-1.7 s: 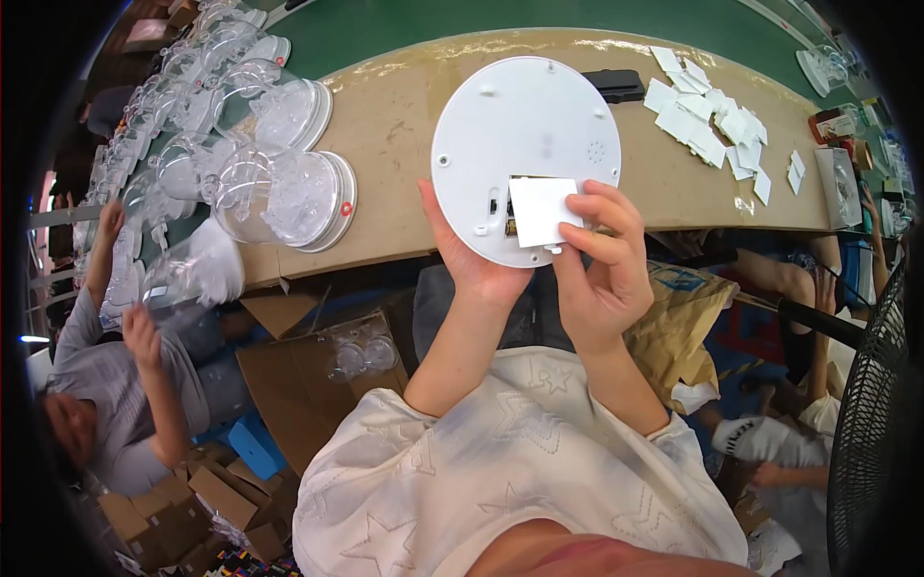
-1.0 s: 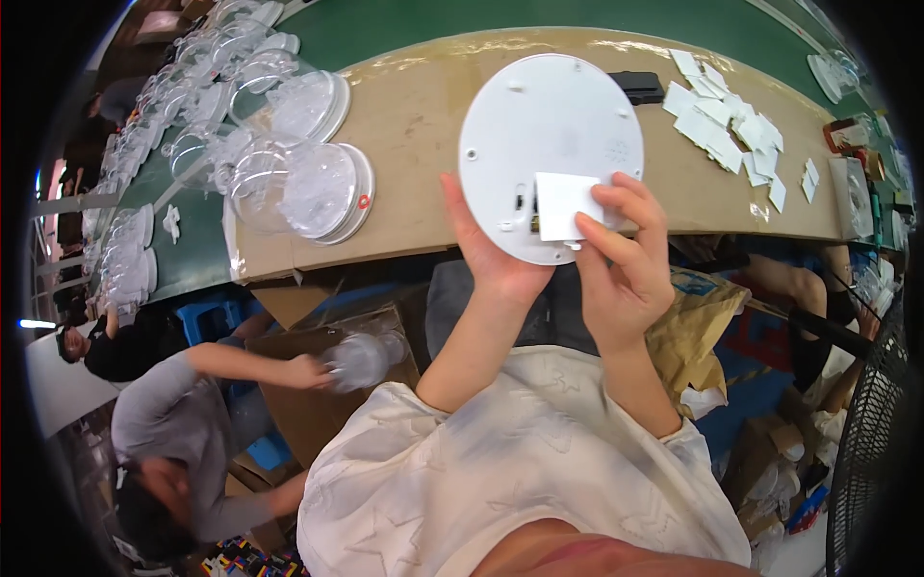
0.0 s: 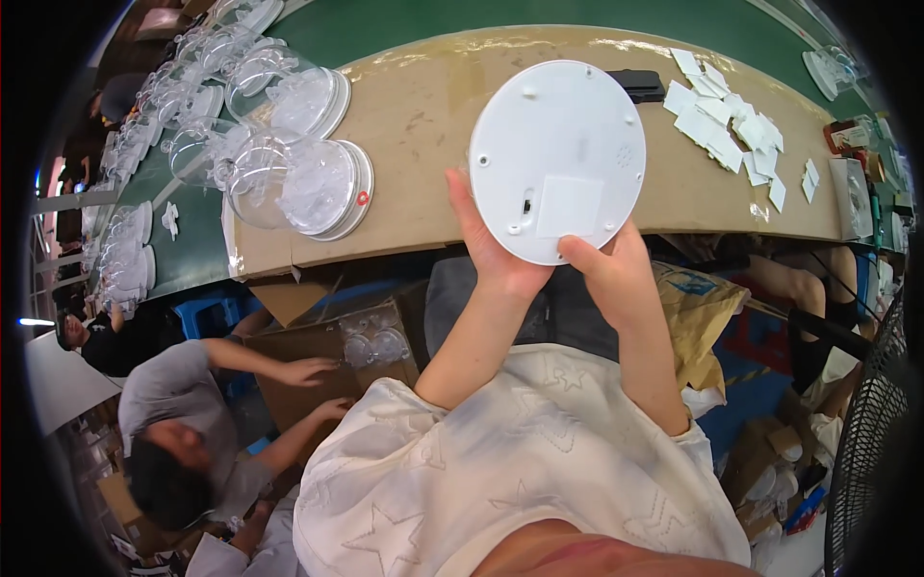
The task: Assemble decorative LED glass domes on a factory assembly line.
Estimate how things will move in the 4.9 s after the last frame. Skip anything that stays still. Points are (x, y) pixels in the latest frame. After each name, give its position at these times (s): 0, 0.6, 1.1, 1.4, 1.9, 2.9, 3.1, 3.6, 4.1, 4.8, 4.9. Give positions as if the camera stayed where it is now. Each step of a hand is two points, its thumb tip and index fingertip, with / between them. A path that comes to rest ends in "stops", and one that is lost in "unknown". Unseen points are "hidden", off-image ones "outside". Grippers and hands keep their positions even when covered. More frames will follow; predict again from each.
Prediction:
clear dome lamp with white base: (556, 162) (549, 123) outside outside outside outside outside outside stops
left hand: (443, 175)/(516, 135) (429, 153)/(503, 107) outside outside unknown
right hand: (562, 240)/(587, 170) (567, 224)/(589, 165) (595, 186)/(587, 173) (600, 191)/(592, 177) stops

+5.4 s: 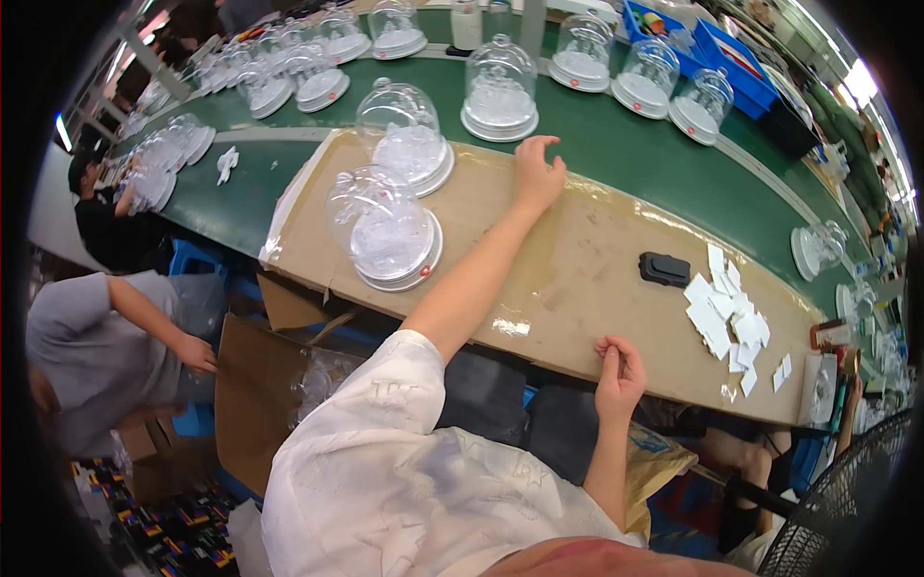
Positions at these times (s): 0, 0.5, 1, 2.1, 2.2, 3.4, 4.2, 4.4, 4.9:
left hand: (558, 160)/(552, 138) (554, 161)/(558, 156) (553, 163)/(556, 156) (560, 176)/(567, 169) (560, 176)/(566, 169) (561, 176)/(562, 154) (570, 181)/(567, 177) (568, 175)/(566, 169) (581, 184)/(575, 176)
right hand: (611, 348)/(608, 337) (600, 347)/(597, 341) (598, 347)/(593, 338) (601, 348)/(598, 339) (601, 348)/(598, 339) (596, 348)/(592, 340) (593, 346)/(588, 339) (594, 343)/(591, 335) (606, 343)/(602, 337)

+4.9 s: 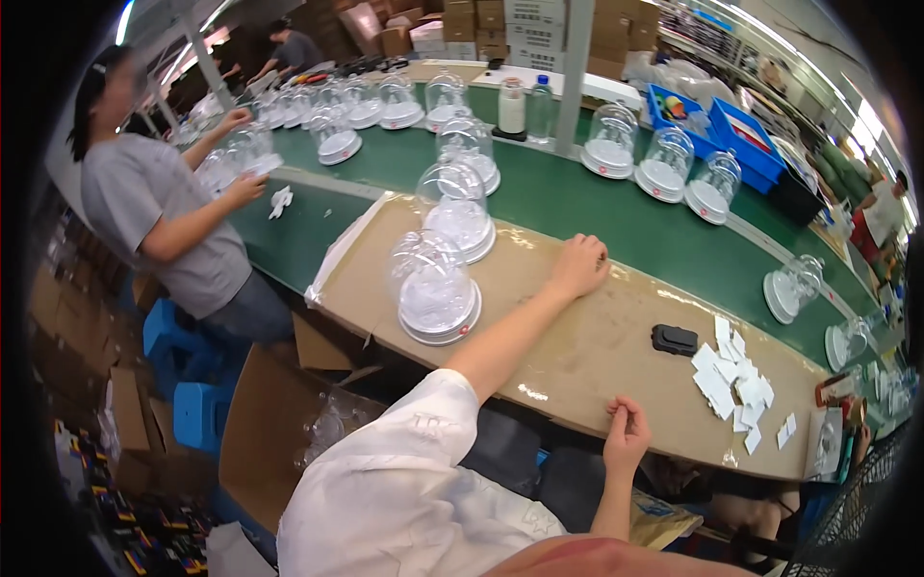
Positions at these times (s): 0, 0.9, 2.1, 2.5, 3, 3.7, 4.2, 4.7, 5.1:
left hand: (606, 264)/(601, 257) (606, 275)/(599, 245) (637, 254)/(637, 252) (627, 253)/(625, 256) (622, 250)/(627, 252) (628, 252)/(635, 260) (634, 256)/(641, 263) stops
right hand: (620, 407)/(617, 402) (624, 401)/(620, 395) (647, 263)/(647, 253) (631, 266)/(628, 255) (622, 263)/(609, 260) (631, 263)/(617, 262) (637, 266)/(621, 263) stops

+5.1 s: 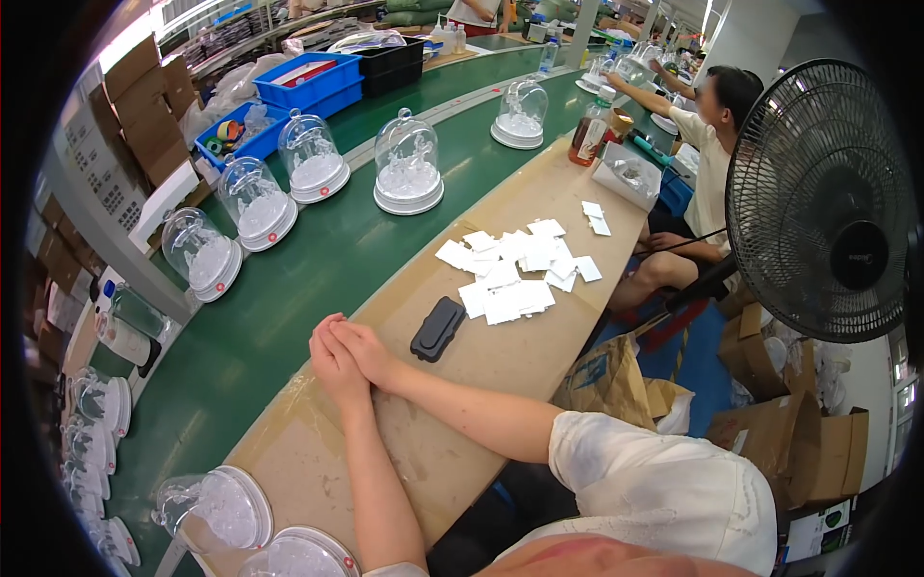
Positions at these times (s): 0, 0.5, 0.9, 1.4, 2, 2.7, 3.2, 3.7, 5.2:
left hand: (325, 328)/(337, 317) (323, 328)/(337, 319) (322, 328)/(337, 319) (319, 327)/(309, 317) (319, 330)/(297, 321) (320, 331)/(298, 320) (321, 331)/(302, 320) (321, 330)/(304, 320) (336, 317)/(339, 307)
right hand: (335, 324)/(322, 339) (334, 323)/(322, 342) (332, 324)/(322, 342) (332, 325)/(319, 343) (332, 328)/(319, 350) (332, 328)/(319, 346) (332, 329)/(319, 349) (332, 329)/(322, 347) (348, 309)/(332, 324)

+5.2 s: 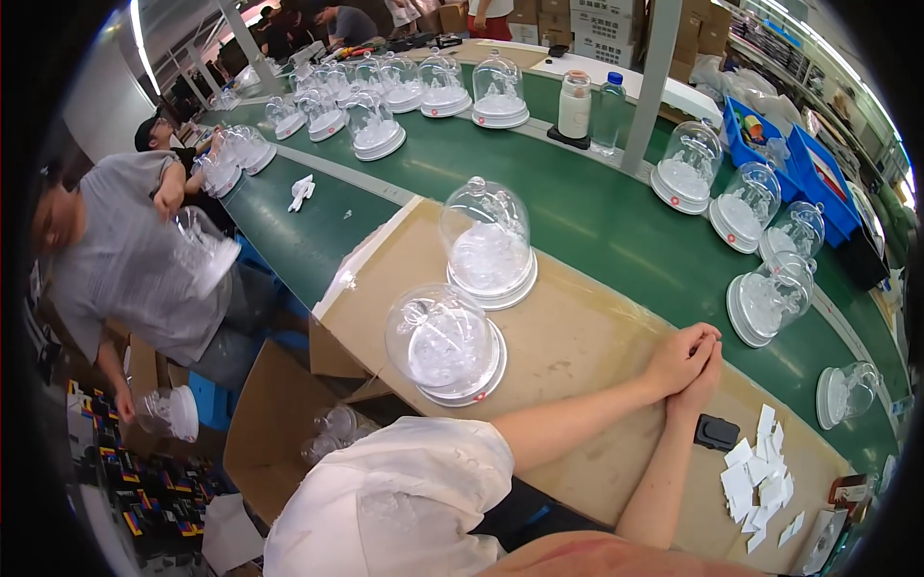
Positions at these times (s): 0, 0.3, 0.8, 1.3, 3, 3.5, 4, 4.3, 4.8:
left hand: (711, 337)/(715, 335) (709, 336)/(715, 327) (711, 334)/(716, 328) (708, 335)/(712, 321) (709, 341)/(713, 347) (703, 331)/(705, 339) (701, 329)/(702, 338) (727, 368)/(734, 362) (743, 444)/(753, 436)

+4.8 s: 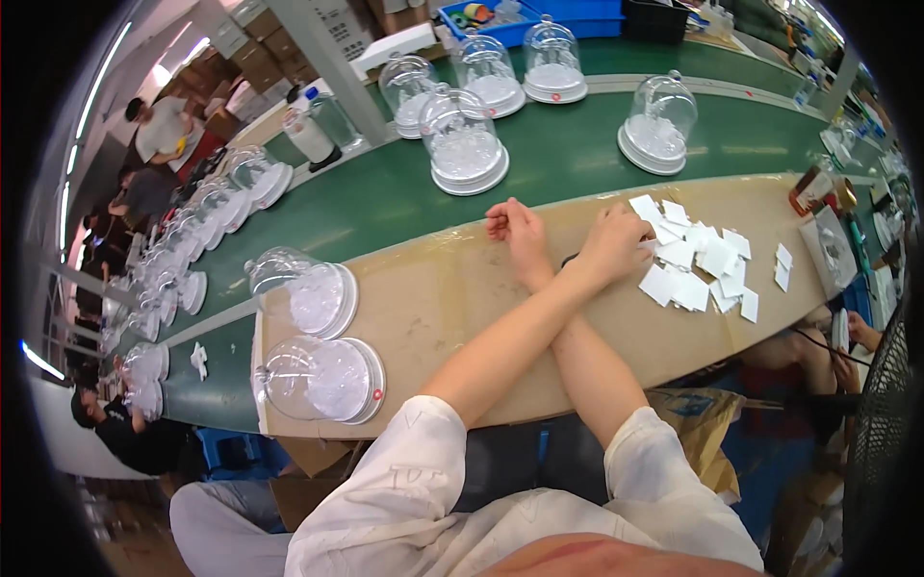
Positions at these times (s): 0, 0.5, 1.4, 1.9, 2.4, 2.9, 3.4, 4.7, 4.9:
clear dome lamp with white base: (463, 141) (463, 141) (428, 144) (323, 92) (334, 84) (362, 83) (357, 87) (281, 108) (267, 116)
white square battery cover: hidden (498, 173) (508, 202) (547, 133) (474, 78) (493, 69) (462, 73) (378, 82) (341, 86)
left hand: (646, 247)/(650, 233) (499, 183)/(488, 171) (463, 145)/(395, 139) (289, 119)/(379, 69) (299, 117)/(425, 63) (321, 111)/(451, 69) (321, 115)/(442, 73) (244, 165)/(330, 90) (233, 188)/(317, 92)
right hand: (514, 198)/(493, 214) (524, 189)/(507, 186) (504, 209)/(512, 198) (552, 141)/(567, 128) (493, 100)/(516, 72) (511, 102)/(527, 80) (483, 108)/(482, 74) (383, 228)/(397, 90) (368, 226)/(369, 92)

